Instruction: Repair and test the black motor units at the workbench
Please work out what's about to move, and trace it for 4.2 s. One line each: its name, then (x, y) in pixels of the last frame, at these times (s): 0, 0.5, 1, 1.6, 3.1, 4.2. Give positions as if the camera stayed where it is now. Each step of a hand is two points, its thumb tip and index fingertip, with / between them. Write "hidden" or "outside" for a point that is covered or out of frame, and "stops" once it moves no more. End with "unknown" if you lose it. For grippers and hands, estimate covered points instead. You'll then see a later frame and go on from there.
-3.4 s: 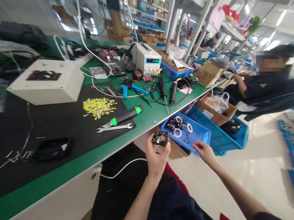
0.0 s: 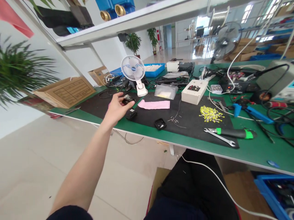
black motor unit with white round cap: (127, 100) (147, 119) (152, 119) (161, 119) hidden hidden
left hand: (133, 103)/(125, 95) (150, 123)/(146, 113) (162, 125)/(159, 114) (219, 123)/(220, 120) outside outside

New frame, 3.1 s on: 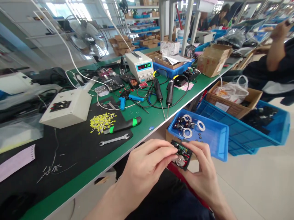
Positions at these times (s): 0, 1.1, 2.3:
black motor unit with exposed circuit board and white cable: (181, 155) (180, 161) (179, 162)
left hand: (172, 157)/(179, 154) (167, 157)/(174, 144) (168, 158)/(175, 149)
right hand: (179, 159)/(184, 145) (181, 163)/(182, 149) (183, 165)/(181, 151)

